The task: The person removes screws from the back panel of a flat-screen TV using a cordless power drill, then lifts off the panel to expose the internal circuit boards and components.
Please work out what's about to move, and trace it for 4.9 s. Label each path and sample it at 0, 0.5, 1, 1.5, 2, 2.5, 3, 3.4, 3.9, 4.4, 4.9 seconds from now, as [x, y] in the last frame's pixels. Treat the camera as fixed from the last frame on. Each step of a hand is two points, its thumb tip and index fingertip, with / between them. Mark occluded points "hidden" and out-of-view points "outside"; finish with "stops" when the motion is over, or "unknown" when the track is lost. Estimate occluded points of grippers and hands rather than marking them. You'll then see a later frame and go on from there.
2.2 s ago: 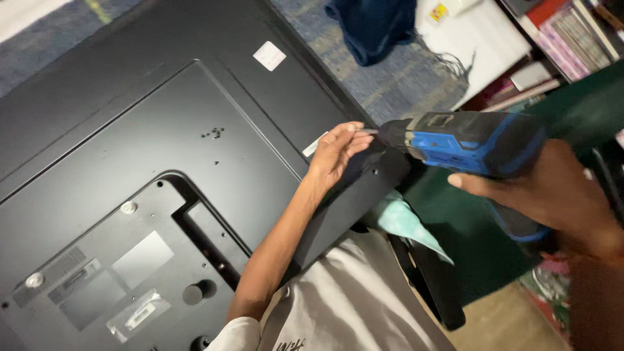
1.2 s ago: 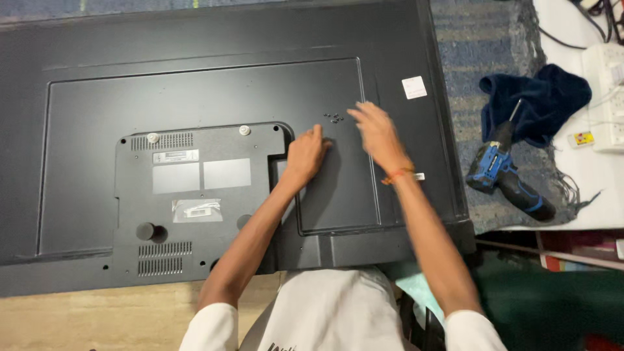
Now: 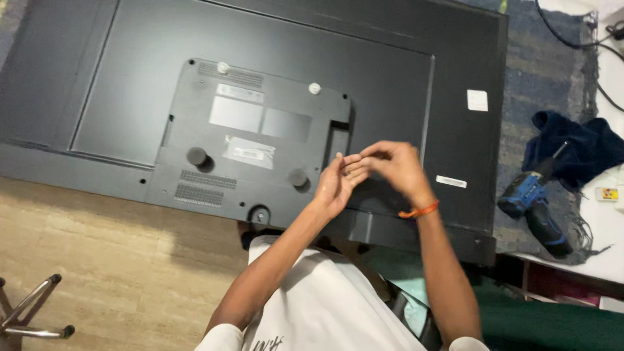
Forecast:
bunch of small black screws: [345, 175] [190, 129] [67, 130] outside outside outside stops
left hand: [338, 154]/[358, 157] [207, 118]/[220, 111] [80, 120]/[97, 115] outside outside [89, 212]/[102, 148] [106, 196]/[106, 158] [112, 202]/[107, 158] [233, 80]/[227, 52] [214, 76]/[217, 71] [216, 75]/[216, 67]
right hand: [369, 162]/[366, 157] [406, 170]/[407, 157] [333, 110]/[326, 103] [45, 144]/[28, 135] [85, 207]/[77, 197] [95, 217]/[88, 211] [202, 257]/[200, 248] [234, 232]/[231, 223] [310, 189]/[308, 181] [524, 232]/[559, 202] [498, 210]/[528, 196]

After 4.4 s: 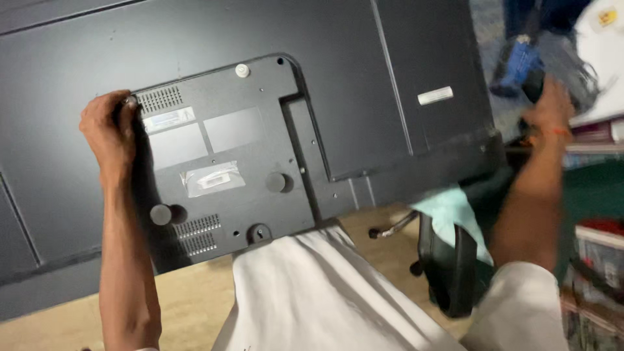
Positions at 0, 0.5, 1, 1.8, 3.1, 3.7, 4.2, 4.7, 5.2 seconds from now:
blue and black cordless drill: [523, 68] [518, 75] [384, 86] [117, 125] [284, 38] [280, 59] [292, 37] [231, 2] outside
white round spacer with bolt: [132, 100] [132, 100] [135, 97] [158, 90] hidden hidden hidden hidden hidden
white round spacer with bolt: [242, 70] [242, 70] [242, 70] [242, 70] [242, 70] [246, 70] [249, 71] [243, 70] [181, 66]
left hand: [128, 106]/[127, 100] [129, 104]/[122, 96] [157, 94]/[138, 77] [178, 88]/[167, 75] [223, 53]/[231, 50] [282, 66]/[270, 57] [284, 77]/[270, 62] [274, 72]/[265, 58] [198, 62]/[192, 54]
right hand: [525, 103]/[554, 56] [491, 92]/[519, 63] [388, 128]/[401, 86] [202, 132]/[186, 86] [321, 82]/[333, 49] [317, 98]/[329, 66] [333, 82]/[334, 54] [295, 53]/[305, 25] [473, 29]/outside

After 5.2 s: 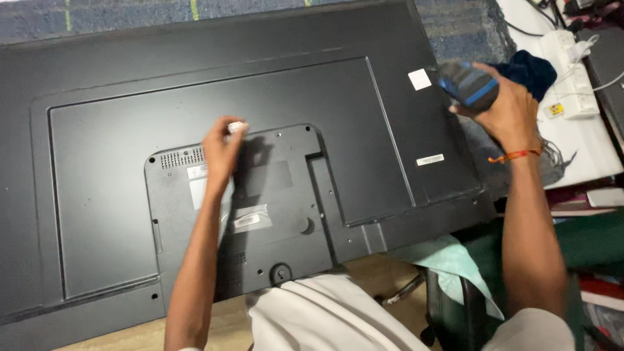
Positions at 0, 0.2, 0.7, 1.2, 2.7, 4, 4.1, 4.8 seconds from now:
blue and black cordless drill: [470, 88] [488, 116] hidden hidden hidden hidden hidden hidden
black TV back panel: [234, 156] [234, 156] [234, 156] [234, 156] [236, 141] [226, 131] [208, 146] hidden
white round spacer with bolt: [236, 128] [139, 164] outside outside hidden hidden hidden hidden
left hand: [241, 127]/[237, 121] [123, 160]/[138, 153] outside outside [63, 313]/[30, 247] [121, 164]/[103, 131] [105, 157]/[84, 148] [234, 282]/[234, 279]
right hand: [454, 112]/[476, 75] [498, 124]/[485, 93] unknown

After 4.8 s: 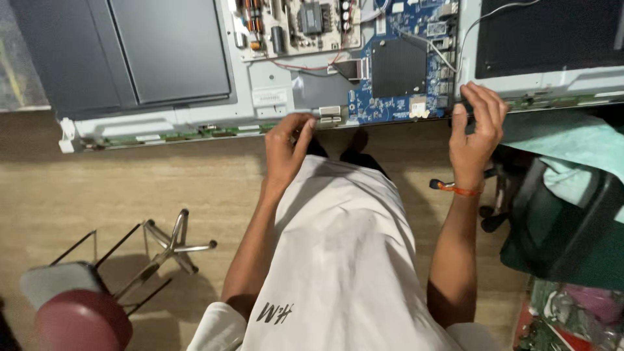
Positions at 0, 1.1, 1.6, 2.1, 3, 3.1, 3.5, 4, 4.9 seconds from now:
left hand: [312, 122]/[311, 119] [357, 123]/[356, 126] [349, 128]/[354, 120] [340, 126]/[345, 118] [354, 127]/[352, 126] [352, 129]/[353, 127] [350, 128]/[352, 124] [353, 148]/[355, 123] [331, 144]/[322, 136]
right hand: [459, 105]/[462, 89] [461, 107]/[461, 97] [465, 109]/[465, 103] [467, 113]/[468, 104] [466, 112]/[466, 101] [465, 116]/[466, 101] [464, 109]/[463, 102] stops

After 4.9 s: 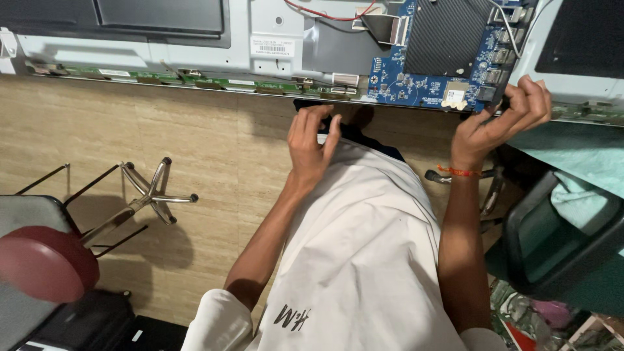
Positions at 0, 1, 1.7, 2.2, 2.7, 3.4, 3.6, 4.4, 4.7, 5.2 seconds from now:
left hand: [337, 119]/[329, 108] [338, 120]/[335, 118] [344, 122]/[342, 119] [345, 123]/[344, 119] [346, 124]/[345, 120] [349, 124]/[345, 121] [350, 123]/[348, 120] [356, 125]/[352, 122] stops

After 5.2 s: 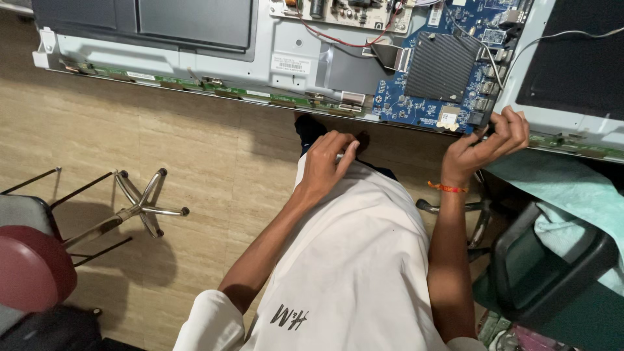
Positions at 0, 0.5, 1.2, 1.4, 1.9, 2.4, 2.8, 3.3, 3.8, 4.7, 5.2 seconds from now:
left hand: [356, 145]/[353, 142] [354, 144]/[350, 142] [357, 142]/[355, 138] [365, 136]/[363, 129] [373, 113]/[365, 112] [370, 113]/[365, 114] [365, 112]/[365, 112] [364, 115]/[366, 112] [368, 129]/[370, 127] [384, 181]/[374, 178] [383, 185]/[374, 179]

